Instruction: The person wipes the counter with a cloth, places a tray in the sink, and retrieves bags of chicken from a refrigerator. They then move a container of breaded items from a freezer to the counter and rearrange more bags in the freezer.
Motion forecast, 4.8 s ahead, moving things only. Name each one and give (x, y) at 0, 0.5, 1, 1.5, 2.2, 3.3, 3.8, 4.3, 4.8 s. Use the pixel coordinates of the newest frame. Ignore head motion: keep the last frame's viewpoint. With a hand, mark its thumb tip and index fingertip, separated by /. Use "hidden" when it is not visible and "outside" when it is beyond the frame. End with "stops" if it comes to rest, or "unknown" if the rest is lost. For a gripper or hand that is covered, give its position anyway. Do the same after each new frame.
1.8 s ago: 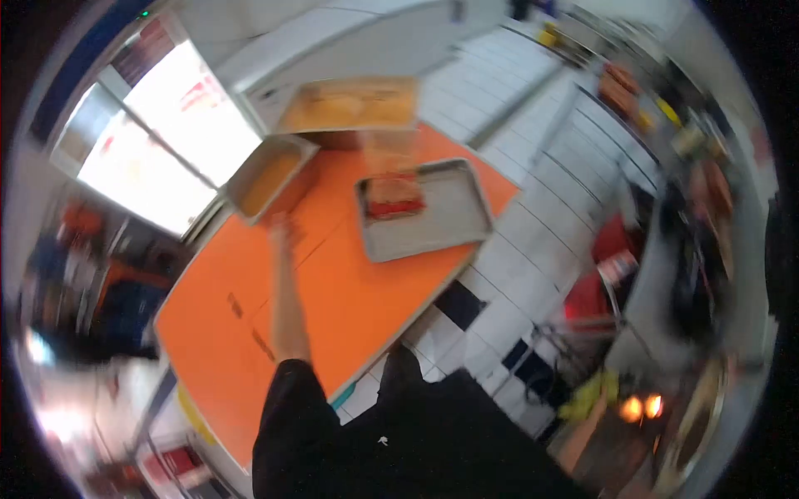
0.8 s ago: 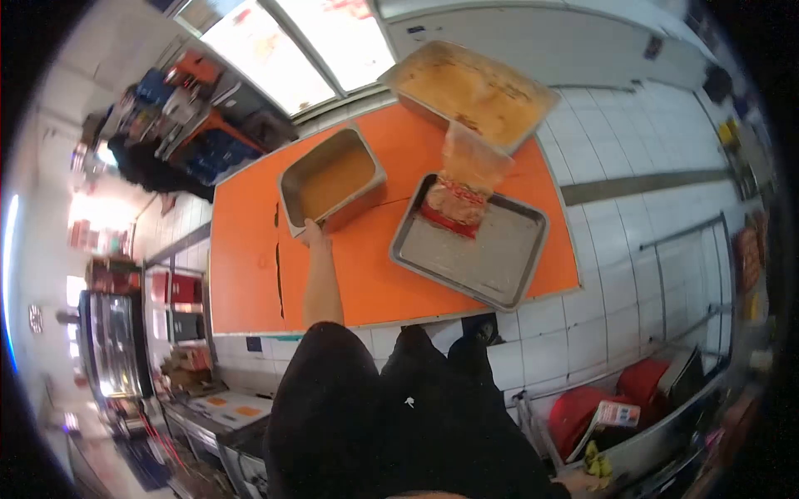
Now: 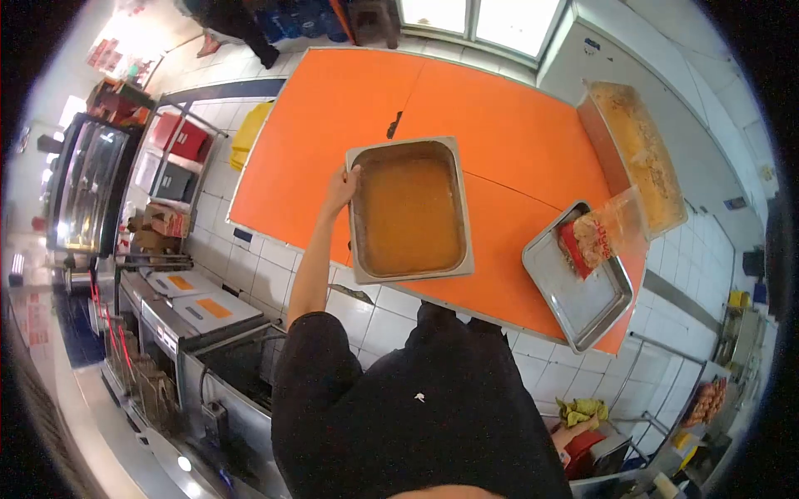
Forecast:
deep steel pan of brown liquid: (409, 210) (375, 217) (375, 232) stops
large steel pan of breading flour: (634, 156) (634, 156) (634, 156) (571, 132) (354, 107) (333, 101) stops
large shallow steel tray: (578, 277) (578, 277) (578, 277) (578, 277) (578, 277) (561, 277) (538, 265) (562, 267) (570, 234)
yellow-green cloth: (582, 412) (560, 416) (583, 344) (548, 371) (597, 387) (554, 414) (602, 352) (642, 342) (670, 230)
left hand: (359, 165)/(354, 165) (332, 168)/(334, 172) (560, 142)/(548, 150) (506, 119)/(500, 124) (311, 133)/(306, 135) (514, 302)/(505, 297) (504, 293)/(497, 286) (558, 288)/(557, 285) (573, 251)/(573, 247)
right hand: (583, 422)/(578, 418) (576, 419)/(572, 408) (596, 340)/(591, 337) (555, 357)/(562, 355) (601, 371)/(610, 375) (565, 409)/(571, 419) (610, 346)/(615, 342) (654, 338)/(648, 336) (676, 220)/(670, 217)

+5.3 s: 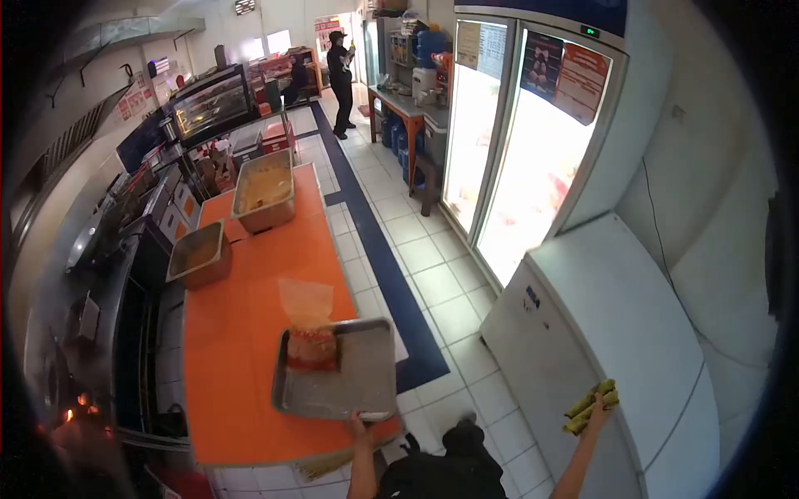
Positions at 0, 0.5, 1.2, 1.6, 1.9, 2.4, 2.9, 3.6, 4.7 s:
large shallow steel tray: (335, 369) (308, 364) (306, 329) (306, 329) (306, 329) hidden hidden hidden (332, 342)
red and clear bag of chicken: (310, 329) (310, 329) (310, 329) (264, 335) (289, 339) (383, 168) (546, 170) hidden hidden
yellow-green cloth: (591, 407) (600, 337) (591, 301) (582, 273) (568, 237) (568, 237) (568, 237) (568, 237) hidden
glass refrigerator door: (543, 156) (543, 156) (523, 201) (533, 181) (496, 113) (558, 173) (615, 211) (528, 137) hidden
left hand: (355, 408)/(357, 402) (326, 396)/(327, 397) (300, 295)/(297, 302) (277, 334)/(277, 341) (269, 311)/(266, 319) (372, 171)/(372, 179) (536, 154)/(537, 163) (401, 248)/(400, 254) (382, 371)/(384, 365)
right hand: (599, 394)/(604, 393) (604, 314)/(625, 317) (539, 143)/(548, 143) (531, 137)/(537, 136) (500, 159)/(509, 156) (498, 243)/(512, 241) (494, 267)/(505, 271) (510, 188)/(521, 190) (406, 331)/(399, 328)

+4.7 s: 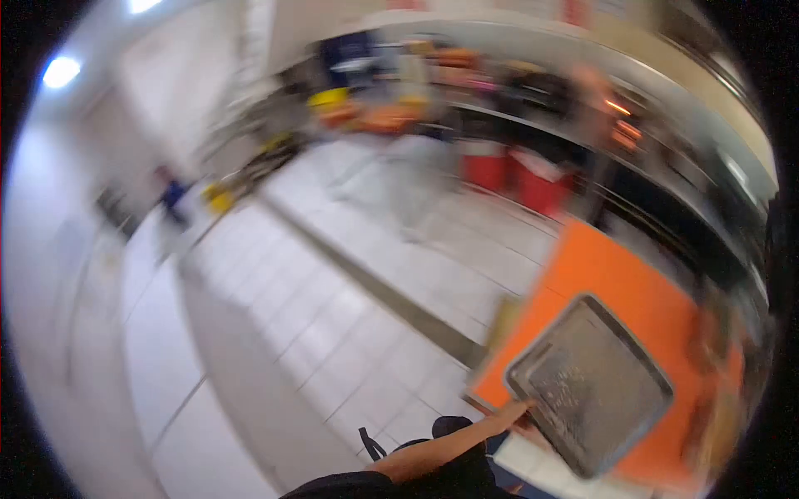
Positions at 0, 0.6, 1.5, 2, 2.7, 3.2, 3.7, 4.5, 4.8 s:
large shallow steel tray: (589, 384) (284, 294) (229, 206) (223, 183) (221, 162) (243, 186) (239, 183) (206, 159) (206, 159)
left hand: (536, 402)/(536, 410) (288, 348)/(304, 353) (236, 238)/(242, 237) (231, 207)/(237, 208) (225, 180)/(229, 179) (249, 206)/(253, 207) (250, 198)/(254, 199) (213, 227)/(215, 230) (195, 240)/(197, 242)
right hand: (532, 454)/(538, 452) (397, 295)/(400, 295) (352, 244)/(353, 246) (296, 152)/(298, 155) (273, 166)/(274, 169) (300, 169)/(303, 171) (281, 149)/(284, 150) (170, 173)/(163, 173) (198, 195)/(198, 198)

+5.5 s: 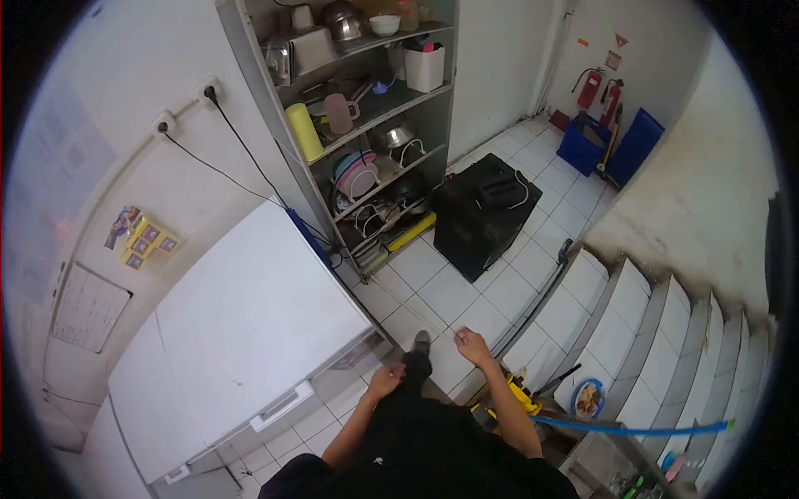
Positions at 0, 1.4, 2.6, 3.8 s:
left hand: (401, 369)/(403, 368) (378, 180)/(372, 169) (461, 369)/(456, 364) (419, 386)/(422, 389)
right hand: (455, 337)/(457, 336) (504, 347)/(501, 352) (513, 312)/(515, 310) (499, 307)/(504, 306)

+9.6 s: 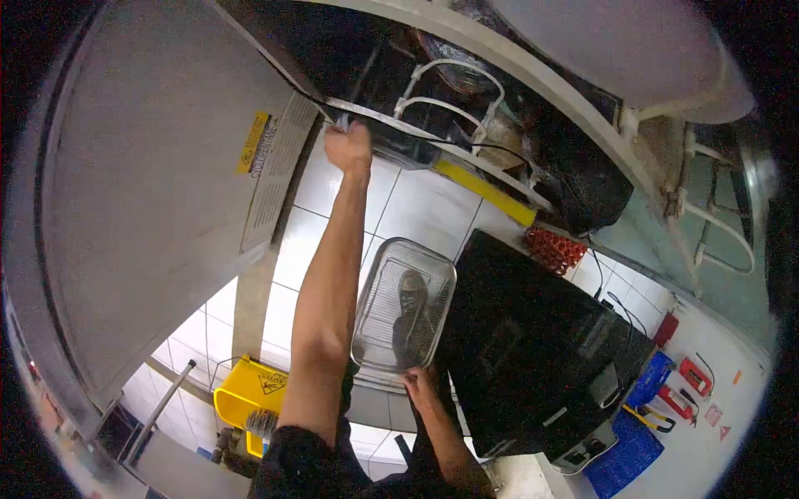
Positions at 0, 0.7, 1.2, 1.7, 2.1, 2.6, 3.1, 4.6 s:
wire mesh basket: (403, 306) (422, 260) (384, 190) (417, 131) (410, 149) (406, 230) (438, 317) (61, 236)
small shiny steel tray: (381, 135) (318, 346) (319, 387) (349, 383) (362, 382) (395, 261) (407, 260) (59, 244)
left hand: (356, 128)/(343, 133) (270, 411)/(255, 392) (299, 454)/(281, 441) (323, 447)/(305, 431) (335, 441)/(319, 425) (363, 308)/(350, 289) (363, 316)/(353, 293) unknown
right hand: (409, 378)/(411, 369) (431, 330)/(441, 313) (409, 254)/(410, 248) (463, 163)/(464, 166) (454, 182)/(457, 181) (497, 262)/(487, 258) (498, 367)/(488, 362) unknown

